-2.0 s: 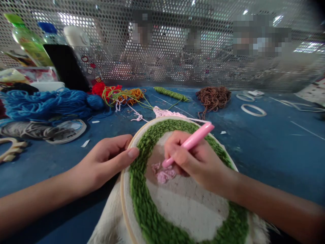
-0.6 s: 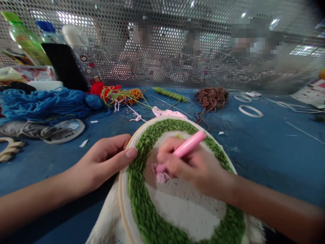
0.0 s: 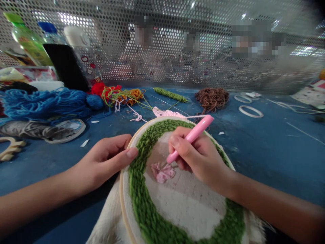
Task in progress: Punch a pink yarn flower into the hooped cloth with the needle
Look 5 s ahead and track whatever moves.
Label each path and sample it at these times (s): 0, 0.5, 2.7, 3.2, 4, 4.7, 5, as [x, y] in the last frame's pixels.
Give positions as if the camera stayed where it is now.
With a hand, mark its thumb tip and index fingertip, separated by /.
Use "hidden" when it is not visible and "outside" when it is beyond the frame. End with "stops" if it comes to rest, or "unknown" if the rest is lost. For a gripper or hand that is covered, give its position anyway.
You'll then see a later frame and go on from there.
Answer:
pink punch needle: [190, 138] [186, 148] [190, 133] [178, 152] [182, 139] [183, 142] [192, 127]
right hand: [169, 137]/[172, 155] [160, 159]/[168, 173] [179, 124]/[177, 148] [156, 163]/[164, 174] [166, 142]/[167, 157] [162, 146]/[166, 159] [189, 113]/[181, 136]

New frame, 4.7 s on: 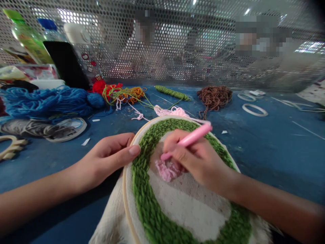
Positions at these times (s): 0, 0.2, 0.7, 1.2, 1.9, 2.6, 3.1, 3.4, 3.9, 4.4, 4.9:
pink punch needle: [187, 141] [195, 125] [184, 146] [194, 130] [193, 132] [195, 151] [194, 132] [199, 129] [183, 156] [180, 145] [177, 141]
embroidery hoop with cloth: [189, 188] [189, 188] [189, 188] [189, 188] [188, 188] [190, 185] [191, 182] [189, 183] [189, 183] [190, 184] [188, 182]
right hand: [165, 145]/[169, 158] [192, 111]/[184, 135] [164, 150]/[164, 159] [185, 123]/[177, 143] [185, 121]/[176, 142] [167, 161]/[171, 172] [181, 126]/[178, 149] [188, 121]/[183, 142] [157, 168]/[159, 176] [161, 148]/[163, 162] [161, 144]/[165, 159]

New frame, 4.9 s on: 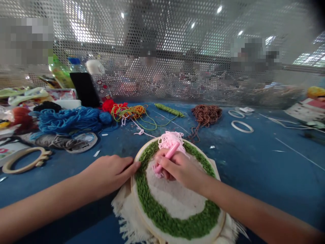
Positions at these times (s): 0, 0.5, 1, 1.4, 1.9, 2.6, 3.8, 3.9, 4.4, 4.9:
pink punch needle: [168, 157] [172, 165] [171, 177] [171, 177] [169, 159] [163, 160] stops
pink yarn bundle: [171, 142] [171, 142] [200, 160] [167, 110] [118, 87] [142, 95] [139, 115] [139, 115] [121, 90] [124, 111]
left hand: [140, 164]/[130, 176] [171, 142]/[165, 157] [216, 172]/[230, 158] [174, 96]/[173, 96] [129, 84]/[131, 83] [143, 65]/[133, 83] [143, 81]/[124, 90] [142, 79]/[124, 88] [105, 6]/[85, 51] [134, 73]/[132, 82]
right hand: [156, 159]/[159, 170] [157, 174]/[160, 182] [157, 179]/[154, 179] [157, 182]/[157, 186] [156, 164]/[160, 173] [173, 119]/[176, 125] [147, 128]/[149, 121] [143, 133]/[145, 126] [142, 135]/[141, 124] [153, 106]/[151, 117]

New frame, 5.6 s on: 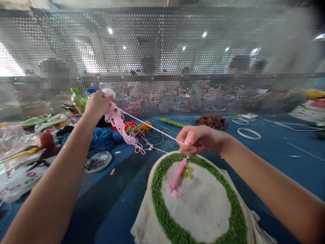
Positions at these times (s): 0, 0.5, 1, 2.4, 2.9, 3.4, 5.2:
pink yarn bundle: [120, 125] [145, 145] [154, 152] [149, 146] [145, 141] [148, 140] [166, 118]
left hand: [117, 95]/[113, 96] [161, 112]/[157, 114] [173, 124]/[171, 133] [175, 122]/[164, 130] [162, 121]/[155, 126] [151, 124]/[159, 120] [134, 121]/[128, 125]
right hand: [188, 144]/[195, 148] [165, 129]/[163, 138] [201, 97]/[205, 106] [192, 97]/[190, 105] [201, 97]/[206, 108] [194, 131]/[192, 133] [194, 110]/[198, 115]

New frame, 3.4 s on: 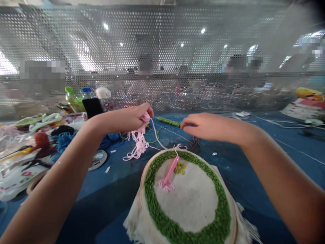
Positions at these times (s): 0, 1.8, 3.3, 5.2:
pink yarn bundle: [139, 139] [158, 117] [165, 125] [167, 139]
left hand: [142, 123]/[151, 120] [127, 120]/[121, 124] unknown
right hand: [183, 129]/[182, 132] [184, 109]/[187, 114] [177, 117]/[179, 123] [168, 121]/[167, 127]

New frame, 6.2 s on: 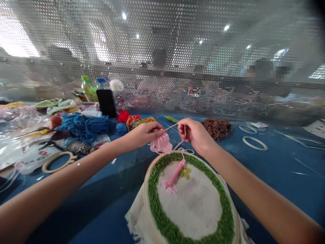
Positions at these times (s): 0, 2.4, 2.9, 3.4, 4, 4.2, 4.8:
pink yarn bundle: [161, 143] [150, 149] [150, 148] [151, 148] [162, 152] [174, 151] [163, 154]
large blue yarn skein: [85, 126] [95, 105] [93, 107] stops
left hand: [164, 132]/[163, 134] [97, 104]/[95, 101] [91, 92]/[88, 90] [111, 97]/[113, 100] [166, 143]/[162, 150] [168, 141]/[169, 142] [168, 147]/[162, 151]
right hand: [181, 123]/[181, 130] [162, 145]/[160, 145] [162, 146]/[160, 145] [163, 141]/[162, 140] [187, 117]/[188, 113] [189, 116]/[189, 112] [178, 131]/[175, 129]

